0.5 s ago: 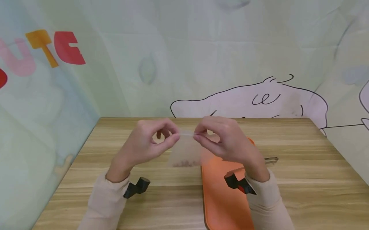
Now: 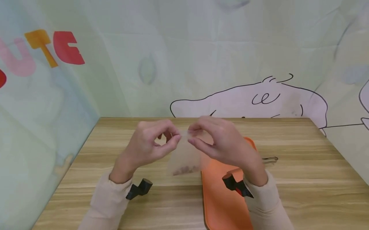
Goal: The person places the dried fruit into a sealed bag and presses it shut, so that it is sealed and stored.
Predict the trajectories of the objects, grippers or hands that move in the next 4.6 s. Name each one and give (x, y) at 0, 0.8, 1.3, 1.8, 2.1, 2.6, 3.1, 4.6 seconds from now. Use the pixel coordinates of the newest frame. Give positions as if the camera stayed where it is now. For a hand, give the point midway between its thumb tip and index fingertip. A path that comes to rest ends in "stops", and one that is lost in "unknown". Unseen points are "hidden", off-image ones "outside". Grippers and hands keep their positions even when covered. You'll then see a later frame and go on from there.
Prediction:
clear zip bag of dried fruit: (186, 155) (187, 158) (185, 160) (183, 156) (182, 158) (184, 159) (183, 159) (180, 165)
left hand: (172, 137) (177, 141) (177, 141) (173, 140) (176, 140) (179, 145) (170, 145) (165, 138)
right hand: (183, 136) (181, 140) (185, 141) (187, 139) (181, 142) (182, 143) (195, 138) (189, 139)

